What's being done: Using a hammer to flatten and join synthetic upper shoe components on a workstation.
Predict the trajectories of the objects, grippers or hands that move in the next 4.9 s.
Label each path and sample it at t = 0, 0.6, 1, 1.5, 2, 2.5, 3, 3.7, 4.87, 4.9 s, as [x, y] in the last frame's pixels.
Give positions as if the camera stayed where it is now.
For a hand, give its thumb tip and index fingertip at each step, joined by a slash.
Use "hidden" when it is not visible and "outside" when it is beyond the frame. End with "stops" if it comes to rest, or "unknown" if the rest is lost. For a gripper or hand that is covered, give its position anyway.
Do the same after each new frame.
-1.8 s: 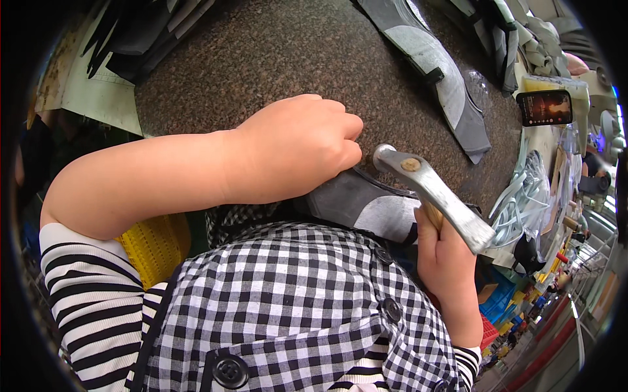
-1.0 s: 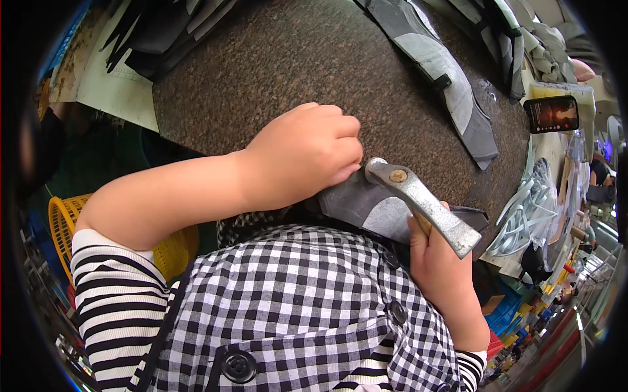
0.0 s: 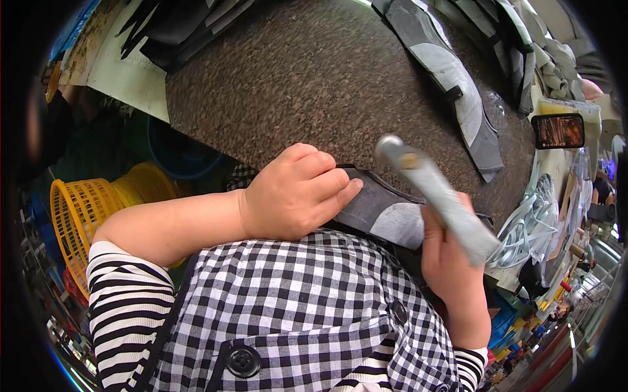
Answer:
metal hammer with wooden handle: [432, 191] [492, 209] [483, 220] [487, 212] [486, 211] [481, 214] [476, 199] [471, 222] [469, 207] [469, 206]
gray and black shoe upper piece: [391, 216] [378, 190] outside outside outside stops
gray and black shoe upper piece: [454, 86] [454, 86] [454, 86] [454, 86] [394, 161] [386, 181] [373, 188] [373, 177] [371, 182] [371, 182]
left hand: [329, 206]/[359, 184] [355, 218]/[395, 185] unknown
right hand: [418, 222]/[429, 201] [490, 202]/[487, 201] [490, 211]/[483, 212] [485, 208]/[478, 210] [480, 212]/[474, 207] [449, 215]/[467, 208] [440, 205]/[458, 203] [461, 236]/[469, 228] [461, 225]/[469, 211] [461, 224]/[468, 209]

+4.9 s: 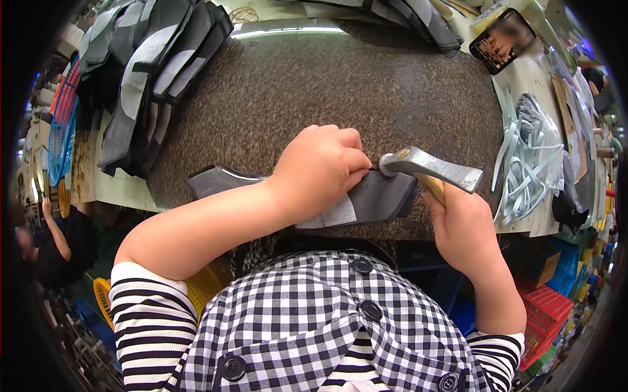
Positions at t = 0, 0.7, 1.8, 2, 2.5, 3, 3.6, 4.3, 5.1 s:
metal hammer with wooden handle: [429, 178] [424, 173] [414, 183] [401, 190] [397, 193] [386, 201] [387, 200] [382, 206] [409, 188]
gray and black shoe upper piece: [316, 203] [316, 207] [327, 212] [311, 217] [308, 219] [298, 220] [298, 220] [313, 223] [351, 214]
left hand: [356, 181]/[359, 168] [350, 186]/[357, 174] [329, 200]/[332, 192] [321, 191]/[324, 184] [306, 193]/[312, 188] [262, 229]/[280, 216] [270, 237]/[275, 215] [293, 212]/[304, 196] [323, 217]/[330, 199]
right hand: [430, 200]/[430, 182] [423, 196]/[425, 181] [408, 206]/[407, 194] [399, 212]/[399, 206] [390, 214]/[393, 206] [380, 219]/[383, 212] [382, 219]/[382, 207] [380, 225]/[383, 215] [401, 216]/[399, 200]

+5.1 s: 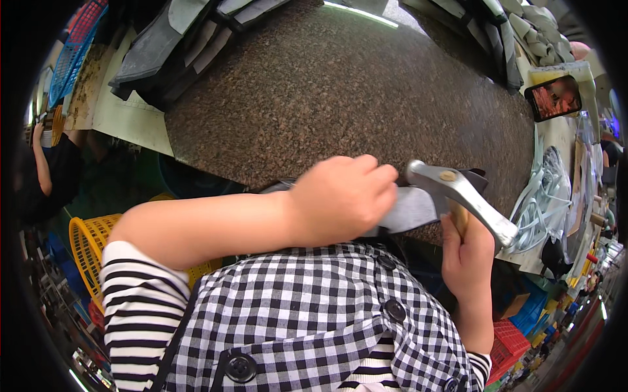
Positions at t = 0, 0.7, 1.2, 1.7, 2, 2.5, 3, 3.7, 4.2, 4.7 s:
metal hammer with wooden handle: [457, 199] [457, 207] [463, 205] [461, 205] [454, 206] [459, 218] [446, 205] [435, 209] [404, 233] [463, 204]
gray and black shoe upper piece: [394, 208] [386, 212] [386, 212] [386, 212] [390, 212] [395, 209] [394, 213] [391, 218] [369, 219] [434, 200]
left hand: [374, 204]/[386, 188] [350, 152]/[357, 140] [230, 236]/[205, 227] [268, 174]/[262, 170] [380, 187]/[384, 179] [365, 207]/[389, 188] [360, 211]/[375, 205] [344, 216]/[356, 205] [323, 203]/[335, 199] [397, 177]/[403, 171]
right hand: [443, 222]/[445, 207] [440, 224]/[449, 208] [443, 225]/[449, 211] [442, 224]/[449, 208] [435, 224]/[441, 209] [439, 231]/[444, 218] [440, 224]/[443, 224] [428, 237]/[432, 227] [408, 236]/[415, 229] [453, 222]/[459, 208]

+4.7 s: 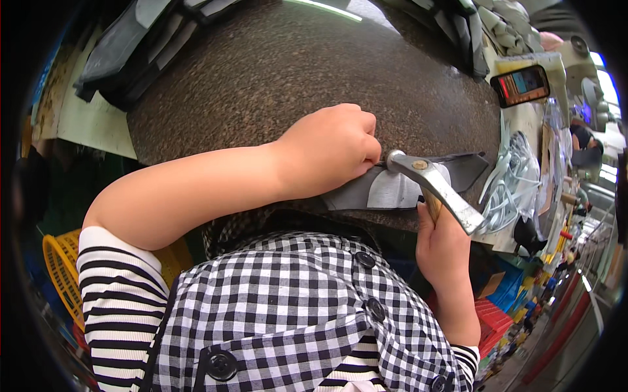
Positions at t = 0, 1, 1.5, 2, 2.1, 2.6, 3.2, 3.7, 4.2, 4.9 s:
metal hammer with wooden handle: [432, 188] [411, 172] [411, 177] [407, 171] [405, 177] [404, 176] [391, 171] [476, 171] [465, 177] [468, 191]
gray and black shoe upper piece: [402, 186] [390, 185] [394, 185] [390, 183] [393, 185] [394, 181] [391, 184] [344, 159] outside outside
left hand: [364, 165]/[369, 159] [326, 160]/[346, 154] [330, 174]/[341, 161] [328, 182]/[334, 165] [330, 181]/[336, 162] [318, 184]/[332, 161] [316, 188]/[330, 172] [265, 144]/[267, 128] [246, 16]/outside [460, 37]/[481, 14]
right hand: [423, 206]/[428, 192] [402, 198]/[403, 181] [403, 199]/[403, 188] [402, 192]/[404, 188] [400, 194]/[403, 190] [400, 194]/[402, 184] [394, 196]/[392, 183] [453, 185]/[455, 175] [453, 187]/[463, 180] [438, 191]/[452, 182]

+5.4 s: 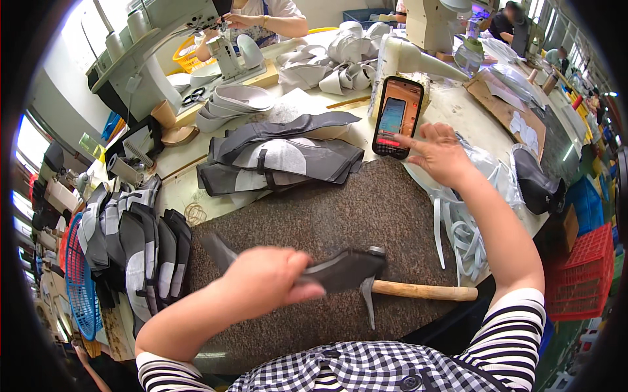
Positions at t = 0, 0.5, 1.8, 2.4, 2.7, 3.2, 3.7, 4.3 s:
metal hammer with wooden handle: [404, 289] [404, 289] [404, 289] [404, 289] [404, 289] [404, 289] [400, 280] [395, 319]
gray and black shoe upper piece: [294, 269] [282, 299] [278, 297] [280, 264] stops
gray and black shoe upper piece: [285, 129] [278, 131] [285, 351] [282, 363] [283, 356] [297, 360] [294, 359] [303, 356]
left hand: [316, 292]/[300, 267] [300, 138]/[297, 129] [282, 319]/[282, 314] [266, 343]/[255, 344] [252, 345]/[238, 342] [315, 329]/[313, 316] [323, 327]/[319, 317] [340, 319]/[337, 312]
right hand: [414, 157]/[404, 133] [342, 188]/[337, 158] [305, 322]/[295, 298] [309, 334]/[312, 323] [322, 323]/[322, 315] [328, 323]/[329, 316] [389, 280]/[389, 262] [397, 329]/[394, 316]

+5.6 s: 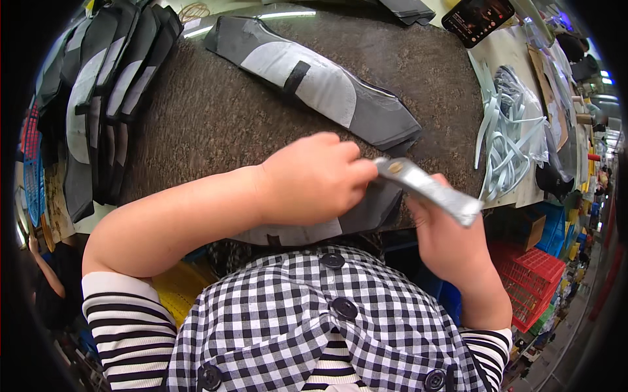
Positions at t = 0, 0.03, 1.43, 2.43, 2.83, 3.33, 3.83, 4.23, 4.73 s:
metal hammer with wooden handle: [424, 191] [417, 196] [420, 185] [403, 196] [391, 213] [382, 216] [367, 226] [354, 234] [350, 222]
gray and black shoe upper piece: [299, 223] [300, 224] [286, 220] [302, 228] [307, 231] [294, 234] [303, 235] [306, 236] [286, 240]
left hand: [343, 193]/[351, 183] [344, 189]/[352, 179] [337, 207]/[351, 185] [323, 211]/[332, 195] [317, 203]/[325, 189] [305, 205]/[305, 197] [297, 218]/[299, 206] [290, 225]/[297, 211] [267, 223]/[278, 208]
right hand: [410, 205]/[414, 198] [409, 207]/[414, 200] [410, 196]/[413, 190] [394, 206]/[395, 195] [388, 216]/[388, 203] [375, 222]/[377, 210] [368, 226]/[368, 216] [357, 231]/[357, 220] [350, 229]/[349, 221]

